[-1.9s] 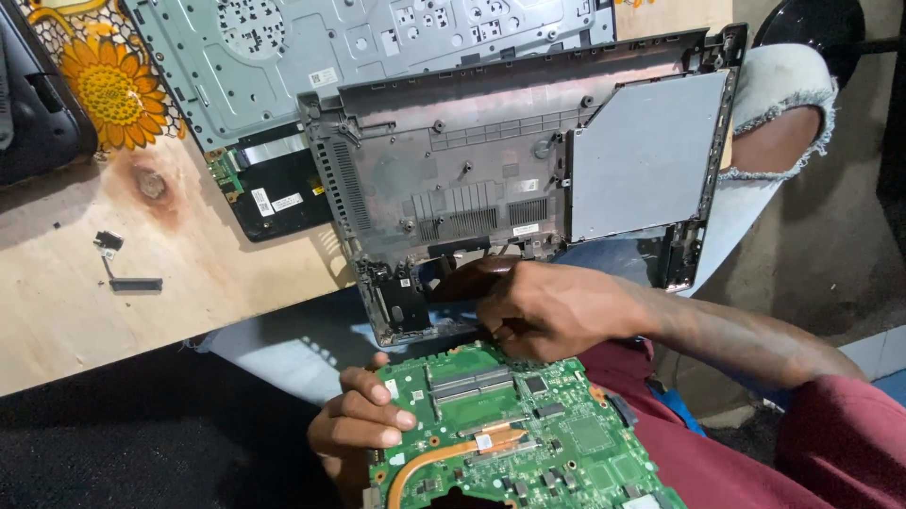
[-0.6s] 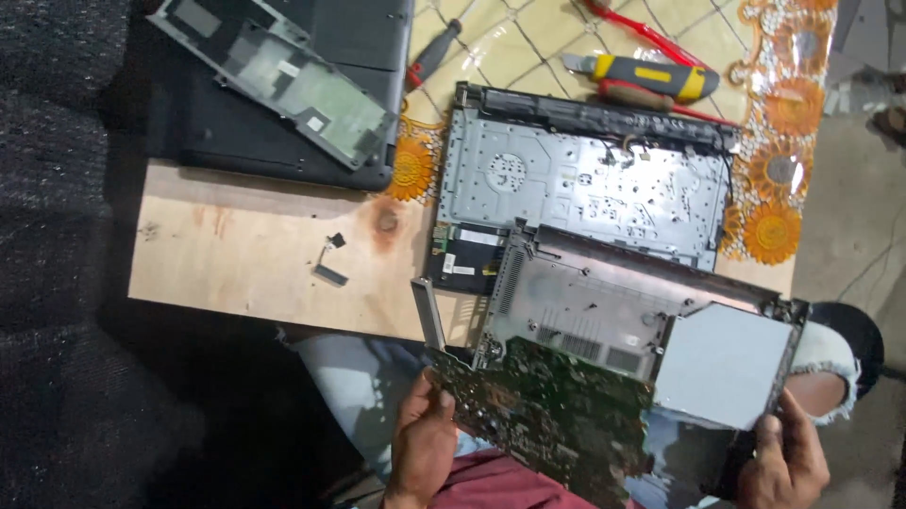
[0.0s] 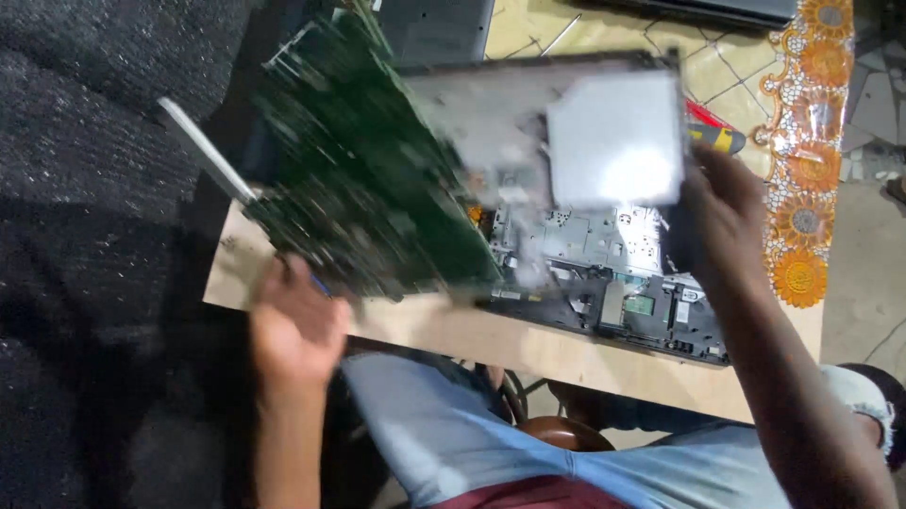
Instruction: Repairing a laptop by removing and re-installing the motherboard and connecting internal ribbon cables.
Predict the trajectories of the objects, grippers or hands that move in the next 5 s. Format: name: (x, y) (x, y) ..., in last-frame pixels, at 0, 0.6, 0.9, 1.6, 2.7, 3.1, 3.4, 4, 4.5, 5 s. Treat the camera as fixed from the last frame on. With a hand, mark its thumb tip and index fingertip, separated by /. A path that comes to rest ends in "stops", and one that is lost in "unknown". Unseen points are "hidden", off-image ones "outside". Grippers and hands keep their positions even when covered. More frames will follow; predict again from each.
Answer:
green motherboard with copper heat pipe: (365, 177) (251, 45) (250, 47) (344, 358) (636, 360) (704, 306) (676, 289) (671, 300) (687, 301) (701, 300)
laptop bottom cover with grey panel: (538, 170) (381, 46) (379, 42) (388, 58) stops
open laptop chassis with battery: (616, 254) (616, 254) (616, 254) (616, 254) (616, 254) (629, 245) (622, 239) (623, 240) (630, 242) (635, 249)
left hand: (271, 270)/(279, 257) (220, 144)/(209, 134) (211, 148)/(204, 141) (407, 312)/(477, 287) (471, 377)/(477, 360) (492, 294)/(478, 264) (483, 280)/(479, 251) (489, 284)/(487, 253) (504, 299)/(504, 266) (512, 298)/(506, 270)
right hand: (686, 159)/(670, 150) (511, 12)/outside (502, 5)/outside (524, 269)/(498, 233) (735, 403)/(723, 376) (793, 348)/(801, 334) (767, 326)/(772, 303) (773, 337)/(774, 315) (779, 333)/(783, 310) (794, 331)/(799, 308)

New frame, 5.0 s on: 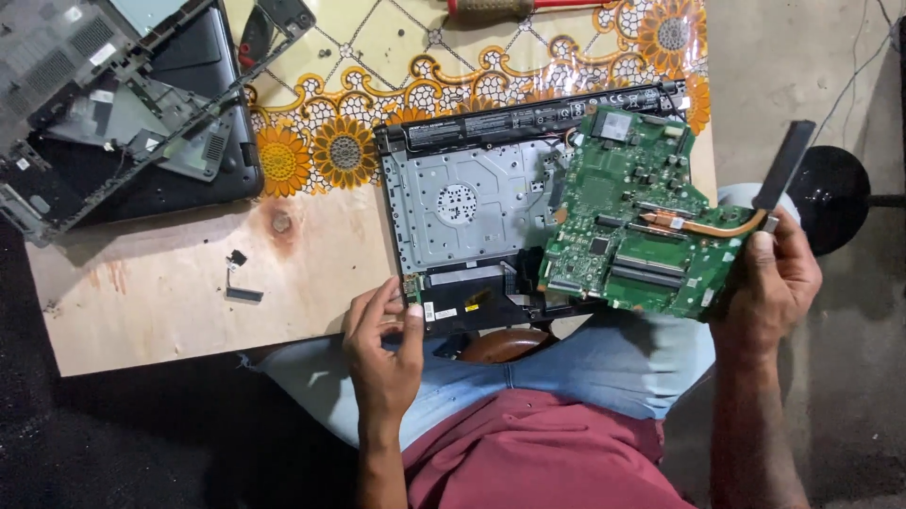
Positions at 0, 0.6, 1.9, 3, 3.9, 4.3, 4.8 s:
green motherboard with copper heat pipe: (644, 221) (499, 245) (481, 238) (490, 243) (488, 238) (502, 256) (446, 294)
left hand: (415, 313)/(400, 279) (428, 324)/(403, 274) (443, 327)/(407, 281) (444, 331)/(407, 283) (442, 328)/(407, 281) (453, 338)/(419, 284) (364, 365)/(357, 323)
right hand: (757, 238)/(762, 205) (600, 214)/(595, 175) (585, 208)/(584, 175) (596, 212)/(587, 178) (586, 213)/(588, 178) (611, 255)/(621, 217) (560, 331)/(585, 281)

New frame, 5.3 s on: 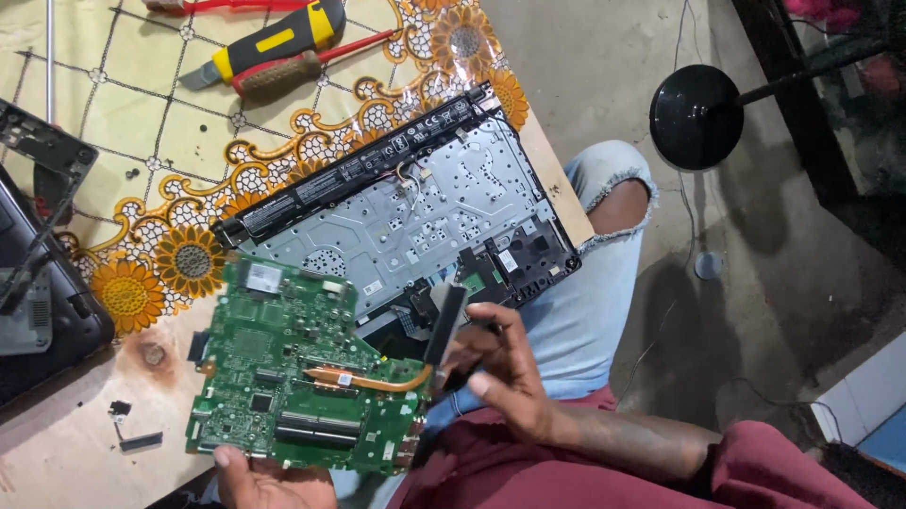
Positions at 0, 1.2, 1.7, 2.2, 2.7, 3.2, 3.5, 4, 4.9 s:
green motherboard with copper heat pipe: (309, 375) (405, 322) (481, 278) (478, 288) (474, 264) (472, 263) (471, 257) stops
left hand: (221, 454)/(230, 396) (387, 413)/(359, 377) (465, 382)/(422, 328) (487, 393)/(434, 349) (472, 365)/(426, 318) (473, 363)/(425, 316) (470, 356)/(423, 312) stops
right hand: (474, 386)/(474, 308) (514, 330)/(501, 285) (580, 265)/(570, 220) (581, 262)/(567, 221) (574, 248)/(565, 205) (572, 247)/(564, 202) (572, 246)/(567, 202) (567, 245)/(571, 216) (582, 276)/(590, 239)

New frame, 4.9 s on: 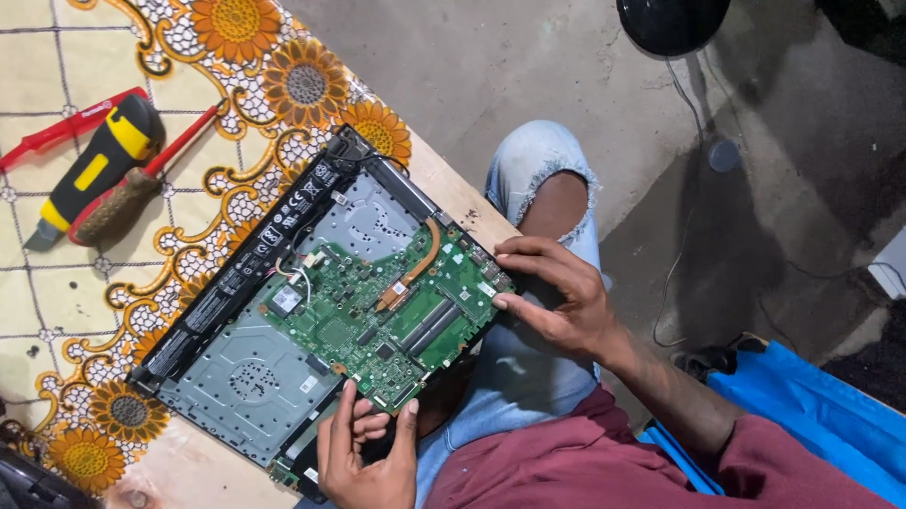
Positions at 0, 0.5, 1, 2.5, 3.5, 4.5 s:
green motherboard with copper heat pipe: (382, 311) (377, 314) (378, 310) (395, 298) (402, 299) (405, 290)
thin black cable with connector: hidden hidden (379, 157) (379, 157) (395, 183) (375, 140)
left hand: (413, 410)/(353, 384) (428, 398)/(349, 379) (427, 396)/(354, 378) (433, 388)/(365, 358) (451, 334)/(400, 287) (469, 352)/(434, 284)
right hand: (501, 303)/(497, 261) (508, 309)/(502, 261) (509, 306)/(501, 265) (515, 289)/(499, 254) (415, 180)/(407, 179) (417, 121)/(406, 113)

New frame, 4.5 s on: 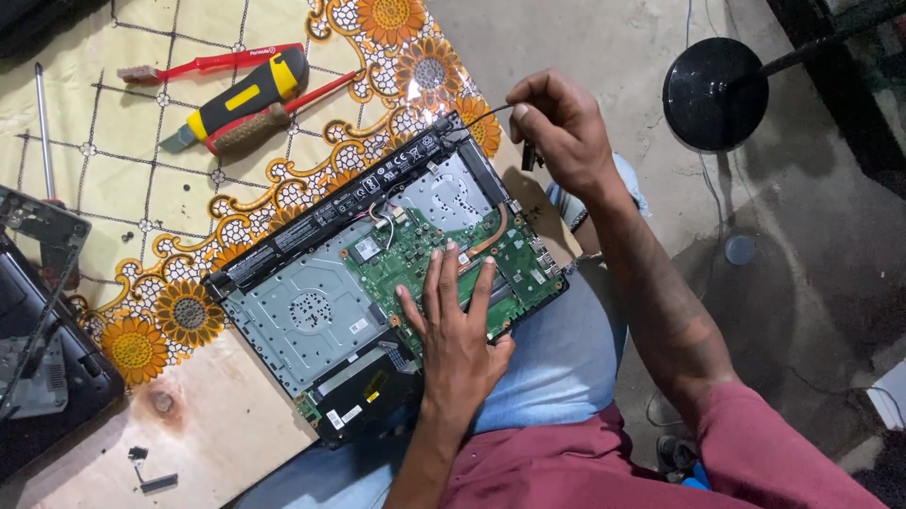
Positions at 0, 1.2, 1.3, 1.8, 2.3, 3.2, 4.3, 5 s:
thin black cable with connector: (493, 113) (447, 177) (445, 173) (420, 185) (417, 182) (416, 200) (408, 186) (400, 199)
left hand: (504, 337)/(492, 262) (436, 194)/(439, 184) (431, 196)/(436, 190) (406, 206)/(404, 185) (377, 267)/(375, 254) (421, 216)/(418, 206) (414, 233)/(407, 211) (406, 234)/(395, 210)
right hand: (520, 113)/(513, 104) (462, 177)/(466, 161) (460, 167)/(464, 148) (440, 189)/(429, 184) (434, 184)/(435, 176) (424, 207)/(416, 193) (433, 185)/(426, 178) (427, 201)/(420, 196)

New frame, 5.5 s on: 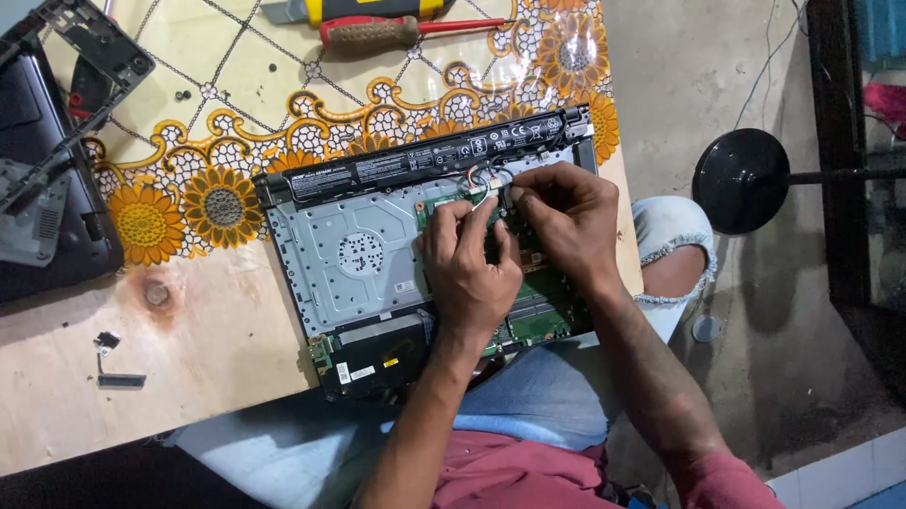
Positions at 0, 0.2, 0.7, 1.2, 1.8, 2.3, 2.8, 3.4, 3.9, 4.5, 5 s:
left hand: (494, 223)/(499, 199) (495, 223)/(500, 199) (495, 225)/(502, 199) (505, 226)/(511, 198) (505, 225)/(517, 202) (502, 227)/(509, 207) (502, 224)/(509, 208) (508, 227)/(504, 204) (493, 231)/(500, 219) (483, 198)/(490, 183) (471, 189)/(478, 181)
right hand: (522, 197)/(514, 187) (523, 198)/(516, 188) (517, 197)/(517, 191) (534, 190)/(536, 177) (528, 196)/(531, 184) (521, 201)/(522, 191) (517, 201)/(520, 193) (518, 199)/(519, 190) (522, 196)/(522, 188) (518, 204)/(513, 199) (513, 200)/(505, 194)

